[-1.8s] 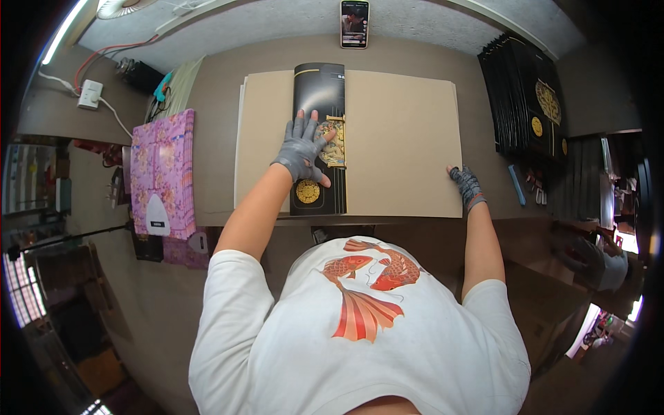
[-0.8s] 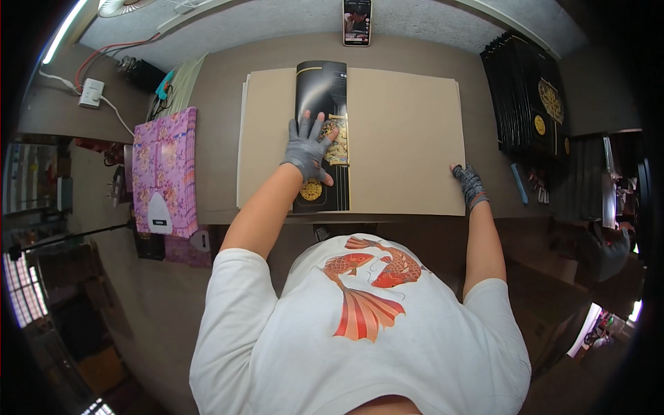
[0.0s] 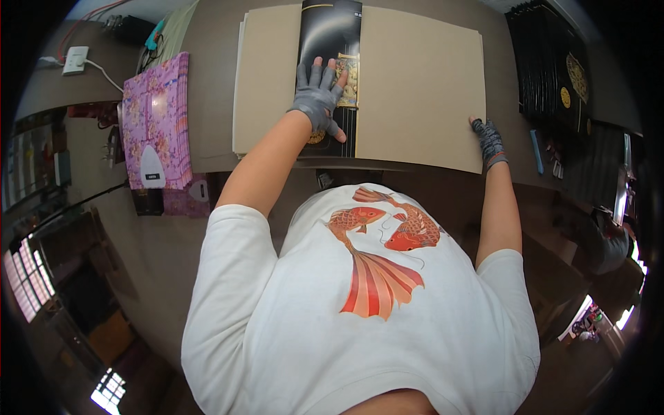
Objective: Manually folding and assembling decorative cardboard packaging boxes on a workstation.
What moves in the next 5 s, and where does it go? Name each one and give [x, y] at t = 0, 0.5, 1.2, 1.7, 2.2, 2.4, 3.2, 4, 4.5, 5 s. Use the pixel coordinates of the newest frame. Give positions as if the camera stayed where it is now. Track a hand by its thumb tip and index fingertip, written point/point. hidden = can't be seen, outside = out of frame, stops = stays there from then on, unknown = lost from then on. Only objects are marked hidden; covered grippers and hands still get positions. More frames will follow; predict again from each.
black and gold printed cardboard box sheet: [389, 85] [396, 85] [361, 77] stops
right hand: [469, 115]/[472, 116] [506, 108]/[484, 94] [371, 103]/[380, 67] [401, 76]/[419, 51] [371, 95]/[379, 65] unknown

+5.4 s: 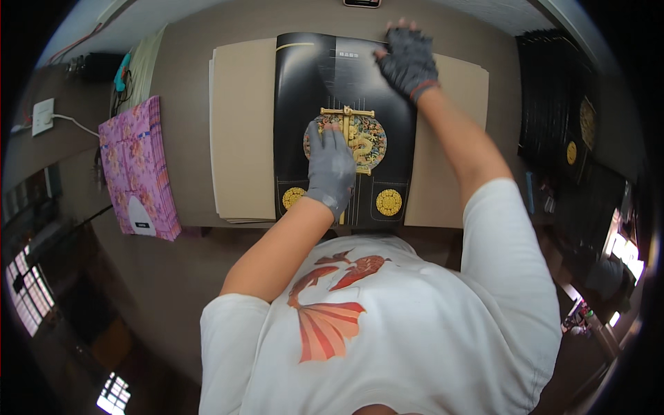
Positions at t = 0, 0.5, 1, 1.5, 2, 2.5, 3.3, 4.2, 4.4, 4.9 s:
left hand: [336, 176]/[337, 146] [336, 175]/[337, 140] [341, 190]/[340, 128] [322, 105]/[322, 60] [318, 146]/[313, 94] [302, 216]/[297, 188] [309, 94]/[282, 64] [302, 217]/[296, 177] [298, 225]/[286, 190] [356, 181]/[325, 139]
right hand: [379, 49]/[391, 22] [364, 210]/[365, 175] [345, 156]/[352, 133] [344, 168]/[350, 138] [347, 160]/[349, 132] [344, 151]/[354, 126] [341, 161]/[350, 132] [340, 158]/[349, 131] [341, 155]/[349, 129] [357, 152]/[354, 128]

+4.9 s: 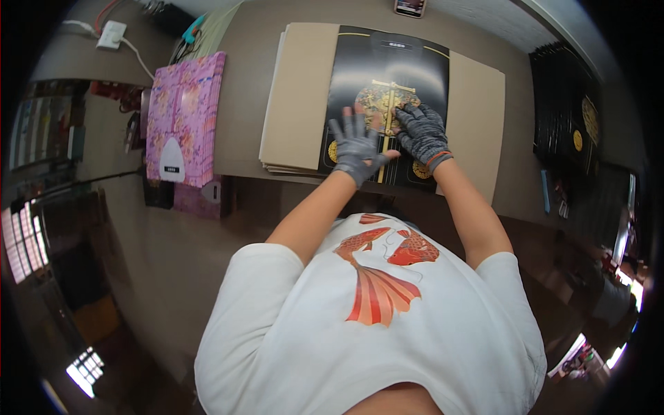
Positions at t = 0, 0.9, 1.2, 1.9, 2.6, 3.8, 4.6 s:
black and gold printed cardboard box sheet: [387, 107] [387, 110] [387, 109] [388, 110] [391, 110] [460, 116] [584, 123]
right hand: [399, 130]/[398, 109] [439, 129]/[441, 108] [430, 117]/[433, 93] [427, 71]/[433, 52] [436, 198]/[450, 183] [460, 181]/[456, 180] [580, 158]/[569, 168]

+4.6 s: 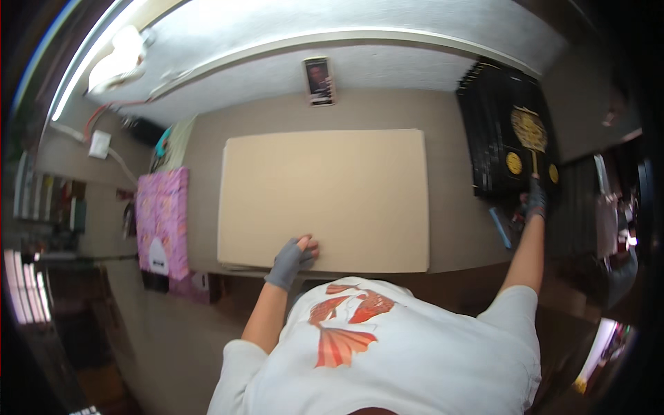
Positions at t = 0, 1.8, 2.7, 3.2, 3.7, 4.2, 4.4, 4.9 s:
black and gold printed cardboard box sheet: [324, 197] [312, 200] [342, 201] [341, 202] [342, 202] [338, 202] [316, 205] [315, 203]
left hand: [305, 239]/[308, 237] [223, 203]/[217, 188] [295, 236]/[297, 184] [294, 245]/[302, 189] stops
right hand: [533, 171]/[526, 186] [418, 230]/[428, 212] [421, 218]/[434, 211] [421, 216]/[434, 210] [422, 216]/[435, 211] [438, 213]/[421, 201] [354, 219]/[360, 189] unknown

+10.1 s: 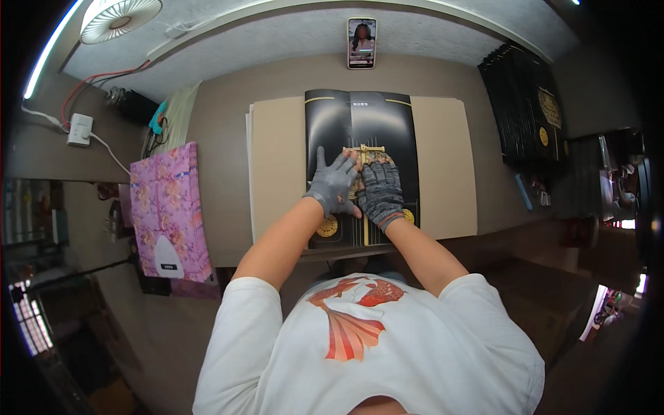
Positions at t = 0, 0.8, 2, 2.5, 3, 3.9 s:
left hand: [358, 218]/[354, 161] [342, 114]/[336, 77] [341, 221]/[331, 194] [337, 144]/[316, 114] [347, 130]/[331, 101] [366, 209]/[357, 170]
right hand: [362, 183]/[365, 163] [361, 197]/[363, 179] [353, 183]/[353, 163] [355, 193]/[357, 170] [355, 196]/[356, 172] [384, 192]/[383, 163]

